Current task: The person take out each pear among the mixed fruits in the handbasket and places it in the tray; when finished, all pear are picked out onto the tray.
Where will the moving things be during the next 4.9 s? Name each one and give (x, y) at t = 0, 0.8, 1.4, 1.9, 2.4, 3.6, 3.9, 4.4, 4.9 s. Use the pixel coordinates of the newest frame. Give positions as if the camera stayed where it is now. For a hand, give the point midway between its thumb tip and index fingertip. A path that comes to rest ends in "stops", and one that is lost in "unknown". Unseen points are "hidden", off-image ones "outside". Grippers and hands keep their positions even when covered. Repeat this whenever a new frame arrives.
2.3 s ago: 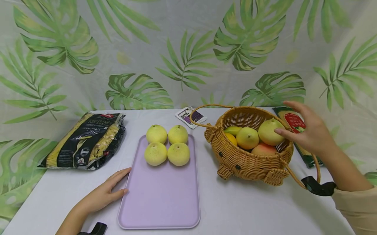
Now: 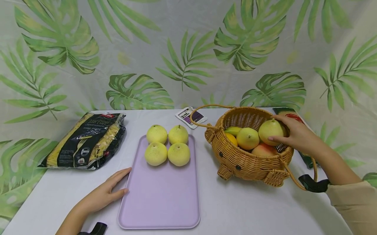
yellow-green pear: (272, 133) (272, 132) (272, 124) (223, 158) (180, 177) (161, 176) (157, 176) stops
right hand: (272, 127) (270, 127) (273, 124) (224, 157) (178, 174) unknown

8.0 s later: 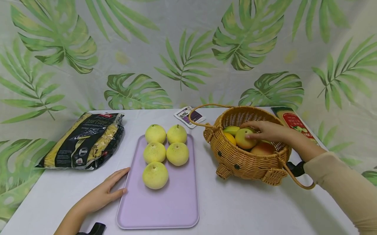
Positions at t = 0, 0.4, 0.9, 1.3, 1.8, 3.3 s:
yellow-green pear: (246, 138) (246, 138) (246, 136) (247, 131) (256, 124) (186, 176)
right hand: (245, 132) (242, 132) (243, 130) (246, 124) (258, 116) (184, 170)

